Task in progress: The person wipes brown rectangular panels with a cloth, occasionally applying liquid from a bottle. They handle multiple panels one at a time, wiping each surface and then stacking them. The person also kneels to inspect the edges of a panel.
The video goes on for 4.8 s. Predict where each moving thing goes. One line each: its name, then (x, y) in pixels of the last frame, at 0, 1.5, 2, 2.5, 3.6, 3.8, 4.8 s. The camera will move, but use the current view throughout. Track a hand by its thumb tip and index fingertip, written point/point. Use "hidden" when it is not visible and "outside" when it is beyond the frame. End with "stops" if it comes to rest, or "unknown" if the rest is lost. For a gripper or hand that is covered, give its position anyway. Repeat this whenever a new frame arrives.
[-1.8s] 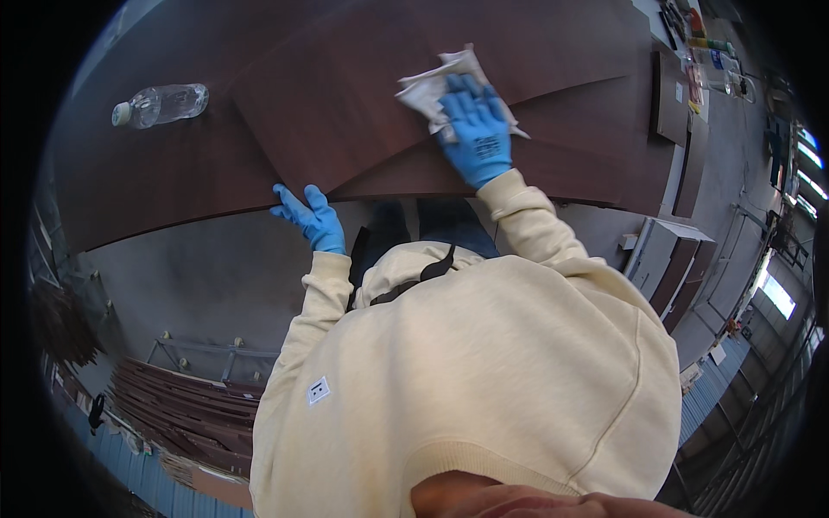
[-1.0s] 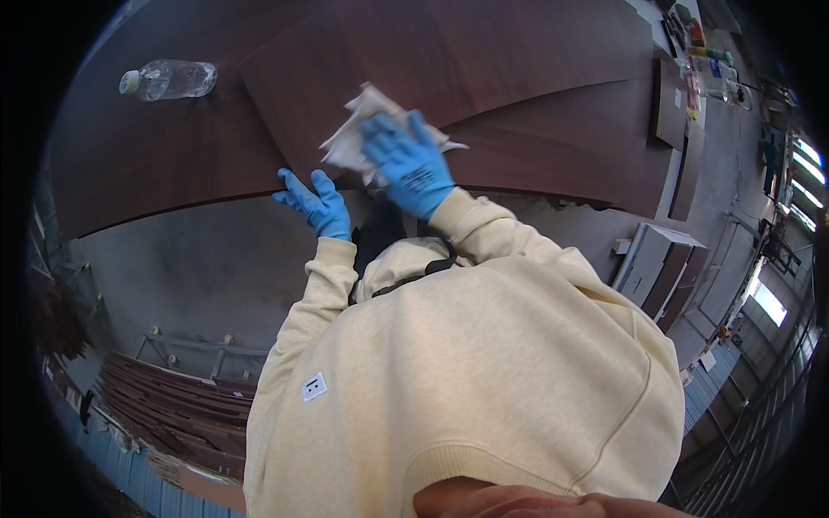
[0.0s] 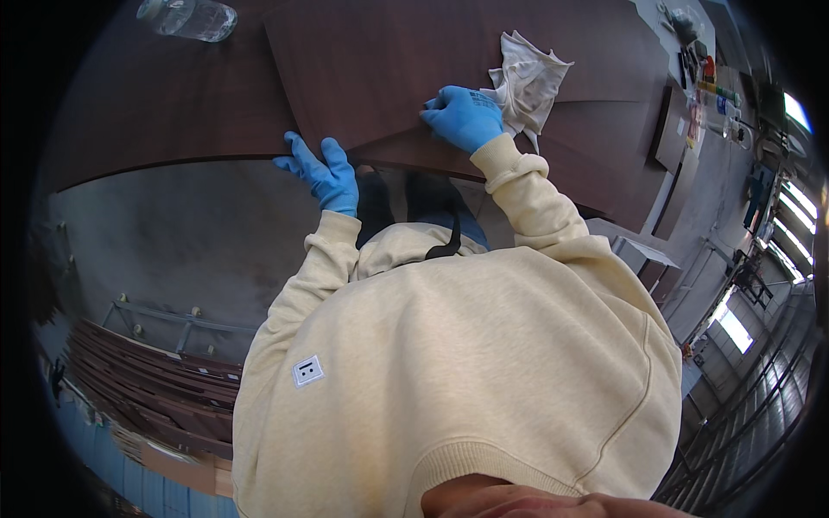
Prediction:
white wiping cloth: (528, 82) (625, 62) (429, 12) hidden (618, 159) stops
right hand: (423, 113)/(432, 111) (602, 55)/(612, 44) (417, 31)/(414, 11) (657, 44)/(658, 37) (627, 27)/(629, 37) (629, 18)/(629, 33) (670, 30)/(668, 34)

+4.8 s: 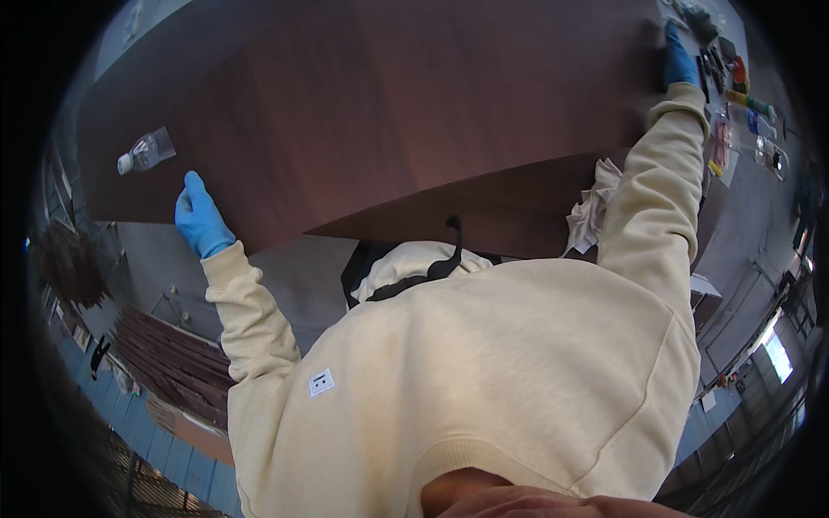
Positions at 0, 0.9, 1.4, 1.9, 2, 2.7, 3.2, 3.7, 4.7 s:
white wiping cloth: (592, 207) (592, 207) (592, 207) (592, 207) (592, 207) (592, 207) (596, 223) (637, 233) (612, 66)
brown panel with drilled holes and white label: (414, 84) (366, 52) (367, 55) (389, 59) (370, 81) (327, 101) (411, 138) (437, 135) (446, 139)
left hand: (190, 175)/(202, 185) (135, 218)/(147, 182) (169, 200)/(162, 192) (205, 146)/(173, 121) (211, 143)/(175, 125) (205, 114)/(172, 96) (264, 223)/(245, 201) (332, 242)/(324, 216) (370, 190)/(337, 156)
right hand: (666, 26)/(669, 31) (687, 16)/(690, 17) (682, 13)/(684, 10) (669, 35)/(675, 31) (625, 47)/(633, 45) (397, 190)/(418, 171) (574, 233)/(594, 232) (652, 211)/(650, 205) (574, 53)/(588, 50)

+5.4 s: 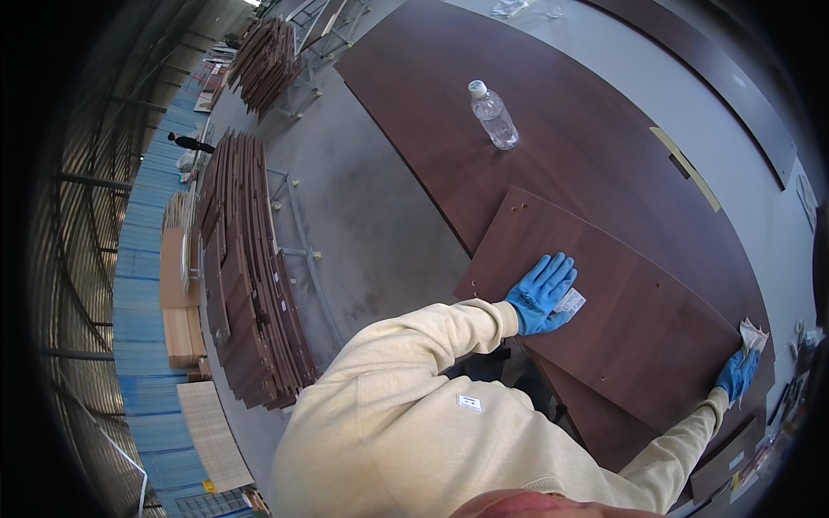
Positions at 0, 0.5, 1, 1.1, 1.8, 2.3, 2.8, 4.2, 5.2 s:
white wiping cloth: (750, 342) (682, 299) (721, 333) (680, 311) (666, 336) (695, 347) (701, 411) (635, 283) (595, 329)
left hand: (563, 315)/(570, 272) (563, 313)/(571, 271) (553, 308)/(567, 269) (550, 306)/(563, 268) (554, 304)/(566, 267) (553, 301)/(564, 263) (557, 302)/(570, 265) (554, 306)/(566, 267) (594, 418)/(610, 399)
right hand: (743, 348)/(755, 344) (669, 317)/(686, 304) (709, 332)/(720, 327) (680, 328)/(692, 316) (647, 354)/(665, 341) (673, 358)/(684, 351) (681, 408)/(691, 410) (618, 307)/(620, 289) (597, 361)/(593, 338)

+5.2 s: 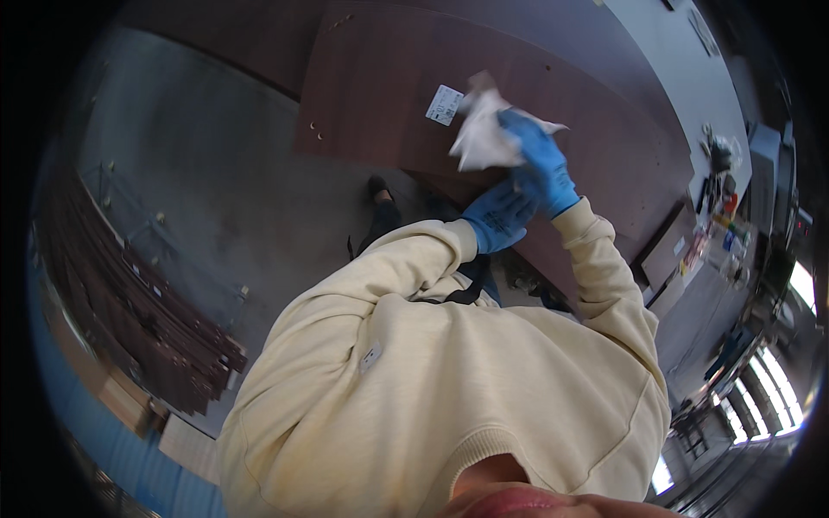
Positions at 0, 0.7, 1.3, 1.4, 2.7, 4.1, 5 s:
white wiping cloth: (492, 129) (374, 143) (335, 14) (339, 9) (462, 10) (449, 25) (457, 173)
left hand: (524, 231)/(534, 206) (541, 221)/(557, 202) (548, 228)/(557, 199) (539, 220)/(546, 189) (429, 162)/(396, 121) (356, 137)/(327, 110) (349, 134)/(318, 105)
right hand: (506, 166)/(492, 141) (407, 172)/(382, 162) (368, 37)/(351, 20) (359, 35)/(342, 16) (473, 46)/(463, 21) (438, 54)/(432, 35) (466, 197)/(455, 175)

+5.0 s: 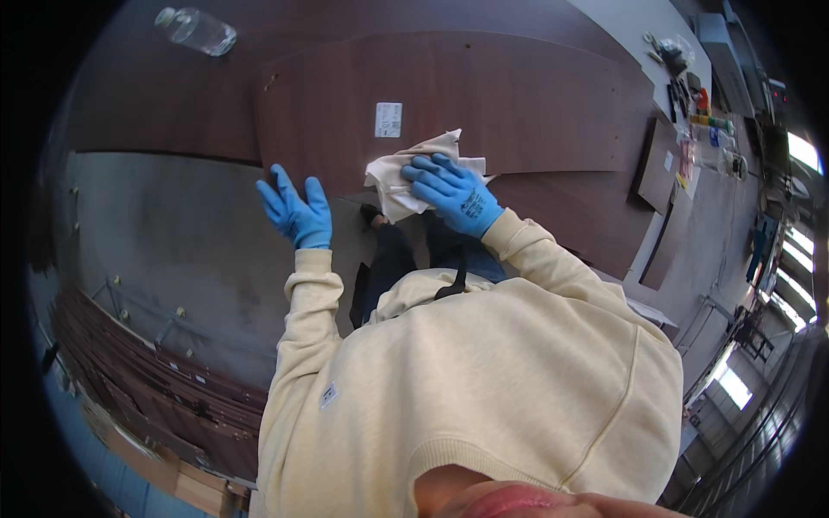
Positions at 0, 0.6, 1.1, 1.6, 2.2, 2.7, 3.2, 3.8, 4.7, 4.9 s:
white wiping cloth: (414, 176) (618, 70) (549, 13) (549, 13) (549, 13) (549, 13) (549, 13) hidden hidden hidden
brown panel with drilled holes and white label: (464, 109) (462, 109) (455, 110) (469, 116) (549, 207) (590, 343) (615, 359) (656, 331) (684, 304) (683, 304)
left hand: (312, 180)/(275, 166) (298, 185)/(255, 181) (250, 173)/(266, 190) (205, 191)/(221, 199) (268, 152)/(273, 134) (626, 269)/(601, 276) (673, 292)/(663, 293) (703, 276)/(698, 273) (728, 288)/(728, 282) (723, 299)/(724, 292)
right hand: (436, 194)/(416, 178) (618, 77)/(624, 70) (579, 48)/(598, 35) (611, 166)/(594, 162) (603, 302)/(603, 289) (565, 400)/(564, 390) (579, 404)/(579, 395) (638, 374)/(635, 370) (681, 330)/(676, 329) (684, 324)/(680, 325)

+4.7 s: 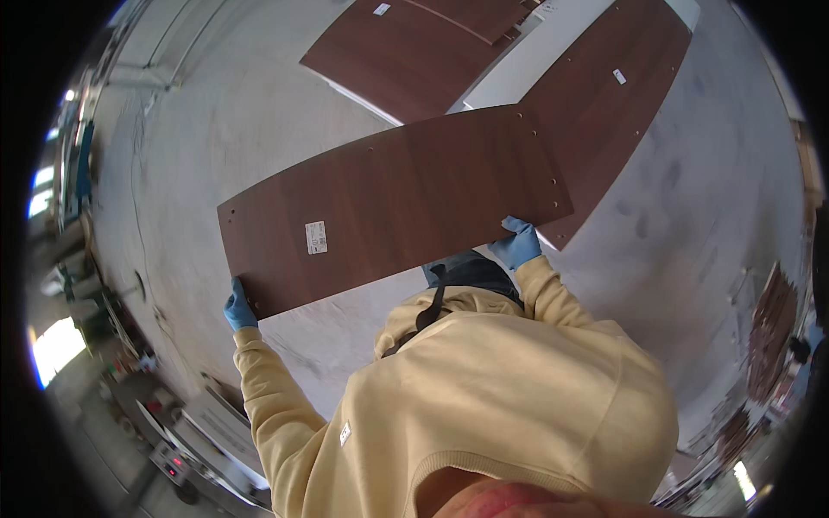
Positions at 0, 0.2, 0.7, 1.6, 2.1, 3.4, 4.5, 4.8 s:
brown panel with drilled holes and white label: (395, 207) (367, 173) (366, 106) (391, 92) (401, 88) (409, 89) stops
left hand: (238, 280)/(251, 300) (212, 208)/(219, 232) (257, 73)/(249, 93) (303, 47)/(293, 60) (306, 41)/(291, 48) stops
right hand: (507, 221)/(501, 207) (468, 211)/(470, 198) (418, 168)/(431, 159) (417, 149)/(409, 153) (425, 149)/(410, 161) (426, 150)/(413, 162) (446, 172)/(442, 172) (450, 171)/(450, 170)

